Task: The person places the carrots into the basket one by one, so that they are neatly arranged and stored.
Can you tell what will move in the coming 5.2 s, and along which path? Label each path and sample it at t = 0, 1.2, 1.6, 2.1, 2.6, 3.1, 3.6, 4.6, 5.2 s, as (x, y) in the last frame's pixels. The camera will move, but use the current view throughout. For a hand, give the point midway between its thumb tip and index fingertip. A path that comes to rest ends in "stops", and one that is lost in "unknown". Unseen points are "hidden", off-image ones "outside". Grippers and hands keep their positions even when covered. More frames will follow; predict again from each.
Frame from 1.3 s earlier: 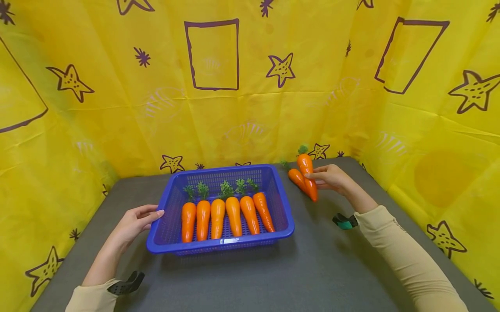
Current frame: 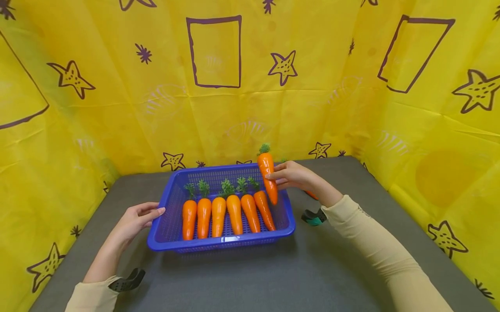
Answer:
orange toy carrot with green leaves: (268, 176) (231, 196) (226, 200) (226, 209) stops
right hand: (264, 176) (226, 199) (220, 201) (222, 209) (222, 216) (228, 213) (238, 193) (288, 163) (303, 166)

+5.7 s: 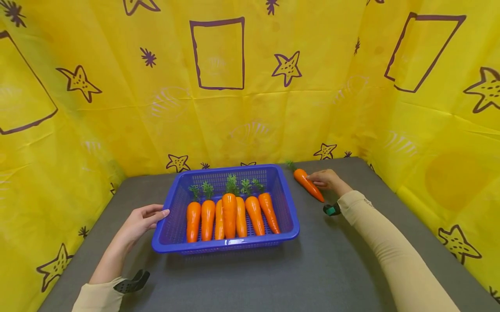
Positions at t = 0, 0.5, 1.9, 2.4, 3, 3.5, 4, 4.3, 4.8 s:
orange toy carrot with green leaves: (309, 185) (308, 184) (306, 184) (309, 180) (303, 177) (294, 180) (279, 182) (270, 185) (255, 194)
right hand: (308, 177) (305, 180) (301, 182) (305, 177) (298, 174) (289, 174) (275, 177) (264, 180) (249, 191)

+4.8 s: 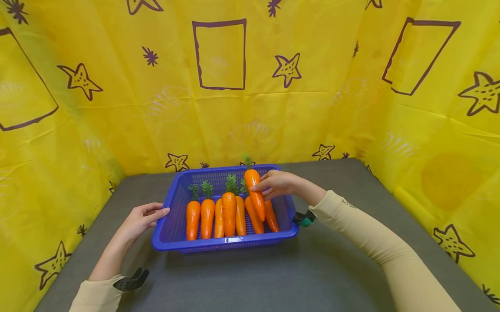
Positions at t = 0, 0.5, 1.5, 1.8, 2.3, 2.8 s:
orange toy carrot with green leaves: (255, 192) (246, 200) (244, 210) stops
right hand: (249, 190) (240, 198) (241, 209) (243, 207) (253, 193) (280, 181)

